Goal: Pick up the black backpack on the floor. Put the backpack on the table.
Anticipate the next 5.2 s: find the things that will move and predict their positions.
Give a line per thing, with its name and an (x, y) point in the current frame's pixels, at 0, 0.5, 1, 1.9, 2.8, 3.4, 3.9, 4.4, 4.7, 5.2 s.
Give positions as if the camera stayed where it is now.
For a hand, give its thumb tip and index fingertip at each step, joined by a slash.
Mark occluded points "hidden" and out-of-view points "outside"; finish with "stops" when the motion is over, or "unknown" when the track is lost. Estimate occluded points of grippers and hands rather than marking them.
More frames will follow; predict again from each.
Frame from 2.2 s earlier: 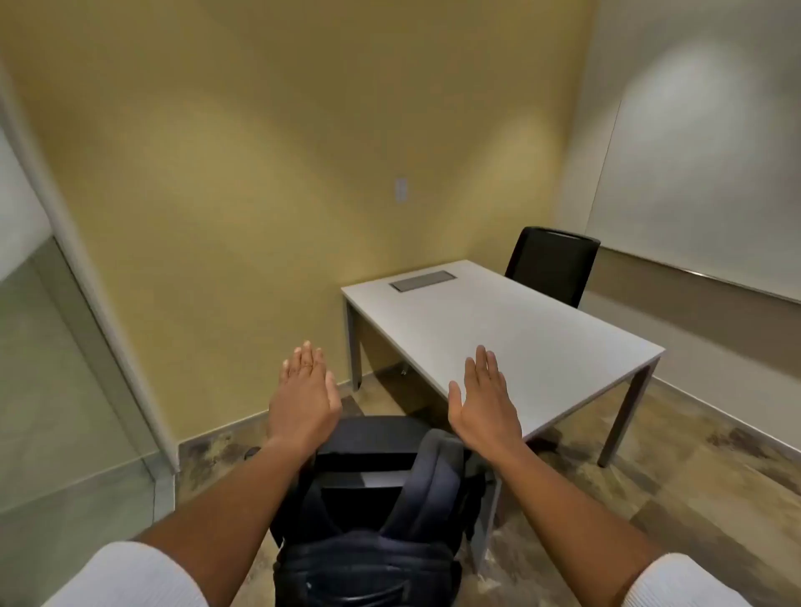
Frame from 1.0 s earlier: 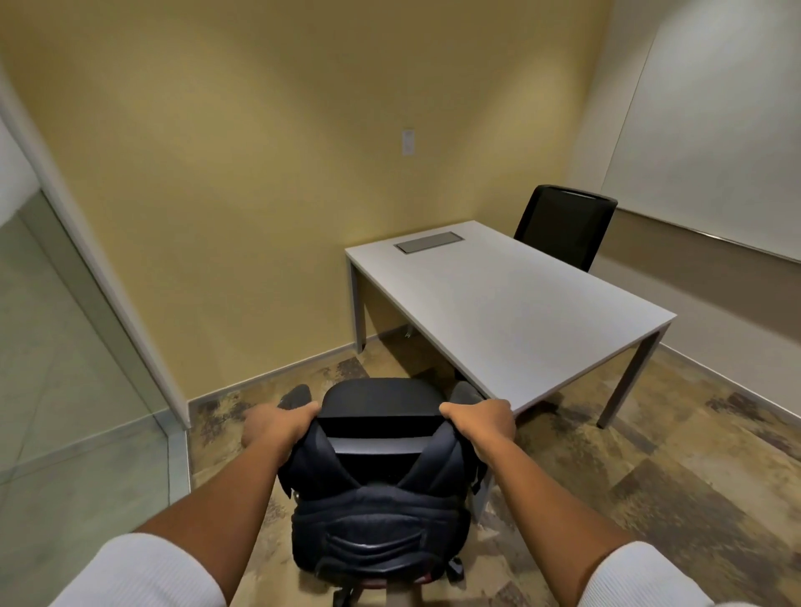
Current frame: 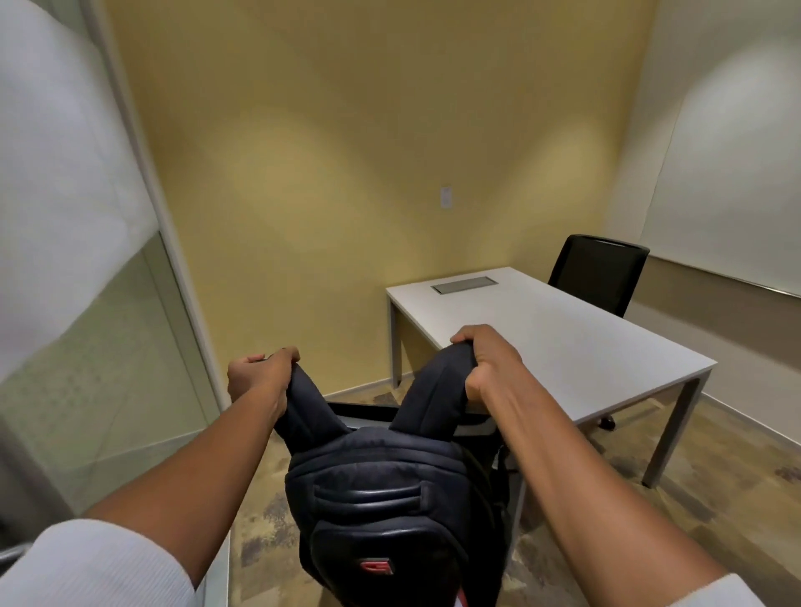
black backpack with red logo: (390, 516) (363, 466) (316, 380) (220, 260) (267, 220) (307, 215) (325, 212) (360, 215) (380, 214) (407, 213)
left hand: (298, 347)/(270, 355) (240, 283)/(232, 295) (202, 273)/(231, 282) (168, 172)/(173, 180) (248, 181)/(253, 188) (298, 188)/(302, 192) (328, 190)/(333, 193) (364, 198)/(367, 199) (382, 201)/(385, 201) (406, 205)/(411, 214)
right hand: (444, 344)/(450, 350) (387, 207)/(393, 204) (374, 106)/(384, 98) (322, 159)/(315, 183) (344, 177)/(339, 191) (372, 185)/(369, 192) (385, 188)/(390, 192) (408, 188)/(417, 194) (425, 190)/(434, 195) (440, 192)/(446, 196)

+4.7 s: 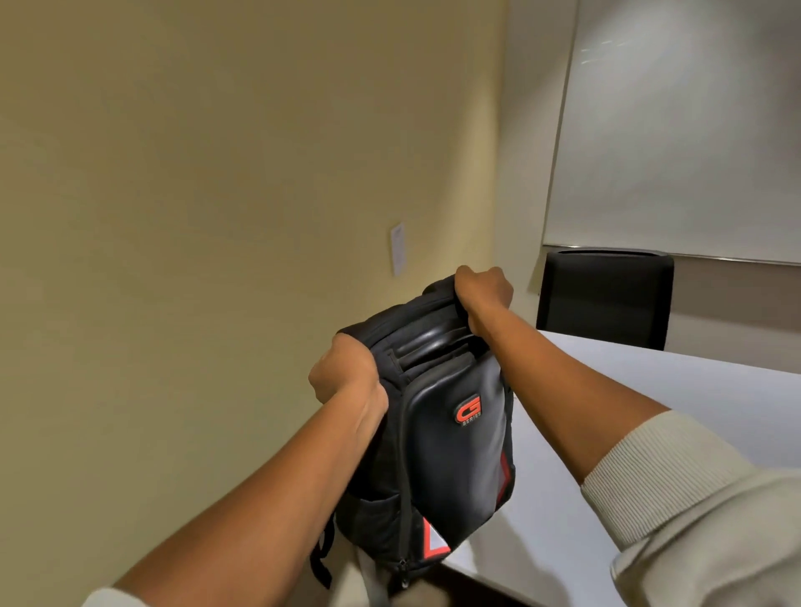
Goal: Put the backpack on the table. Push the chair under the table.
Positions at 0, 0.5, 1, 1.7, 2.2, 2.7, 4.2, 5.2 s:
black backpack with red logo: (428, 436) (434, 382) (426, 371) (436, 377) (434, 371) (459, 383) stops
left hand: (346, 351)/(357, 347) (366, 312)/(377, 327) (383, 321)/(392, 330) (406, 322)/(422, 328) (426, 332)/(435, 346) (534, 385)/(528, 381) unknown
right hand: (466, 272)/(480, 275) (442, 252)/(457, 259) (441, 259)/(453, 267) (462, 274)/(465, 282) (471, 329)/(483, 313) (588, 400)/(610, 373) unknown

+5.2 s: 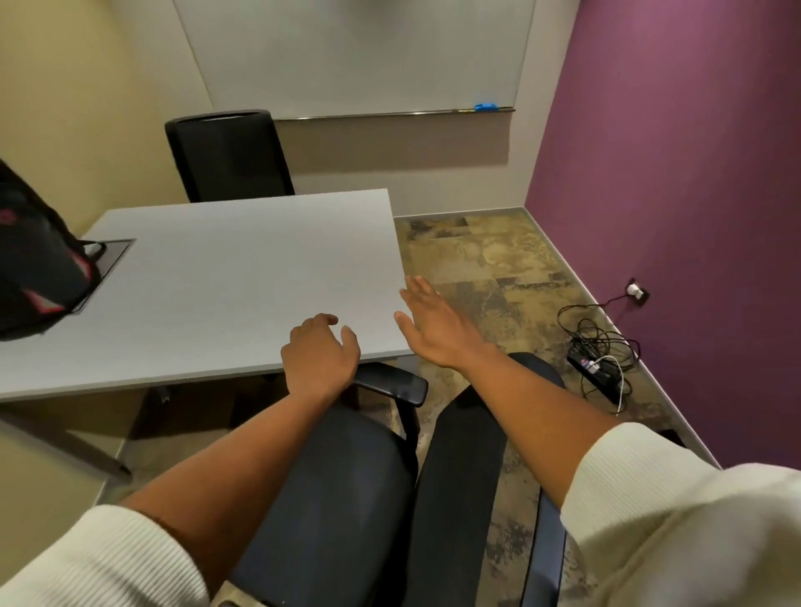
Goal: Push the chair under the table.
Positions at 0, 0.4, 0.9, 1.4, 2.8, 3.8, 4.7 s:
black office chair with armrests: (407, 501) (407, 501) (407, 501) (524, 560) (293, 498) (178, 427) (95, 398)
left hand: (347, 327)/(334, 320) (353, 361)/(331, 360) (417, 491)/(375, 492) (463, 571)/(418, 570) (189, 483)/(162, 476) (99, 383)/(72, 370) (53, 341)/(48, 329)
right hand: (400, 313)/(404, 288) (400, 342)/(389, 317) (473, 411)/(443, 383) (496, 426)/(461, 399) (311, 405)/(319, 371) (215, 352)/(244, 332) (163, 329)/(200, 315)

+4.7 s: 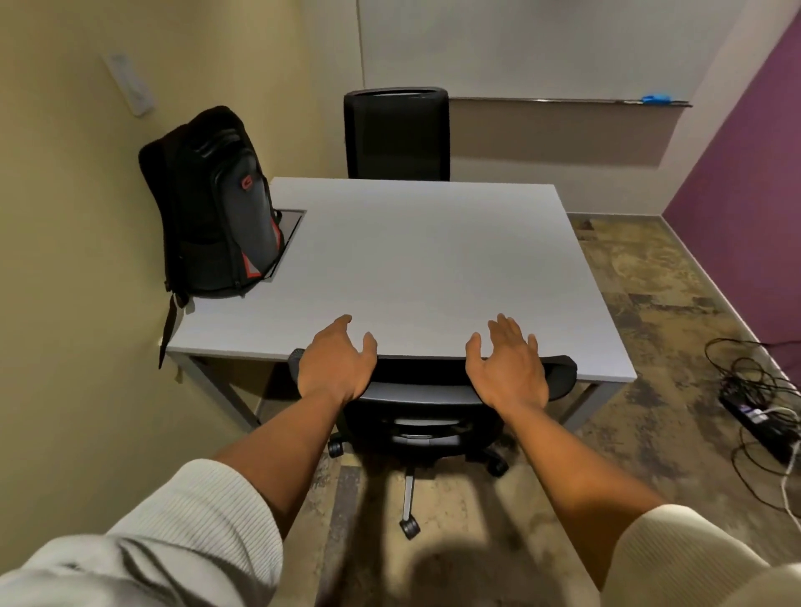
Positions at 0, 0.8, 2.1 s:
black office chair with armrests: (423, 403) (405, 383) (415, 403)
left hand: (369, 331)/(347, 314) (359, 313)/(341, 297) (367, 277)/(355, 250)
right hand: (478, 337)/(495, 322) (462, 323)/(478, 310) (472, 284)/(480, 258)

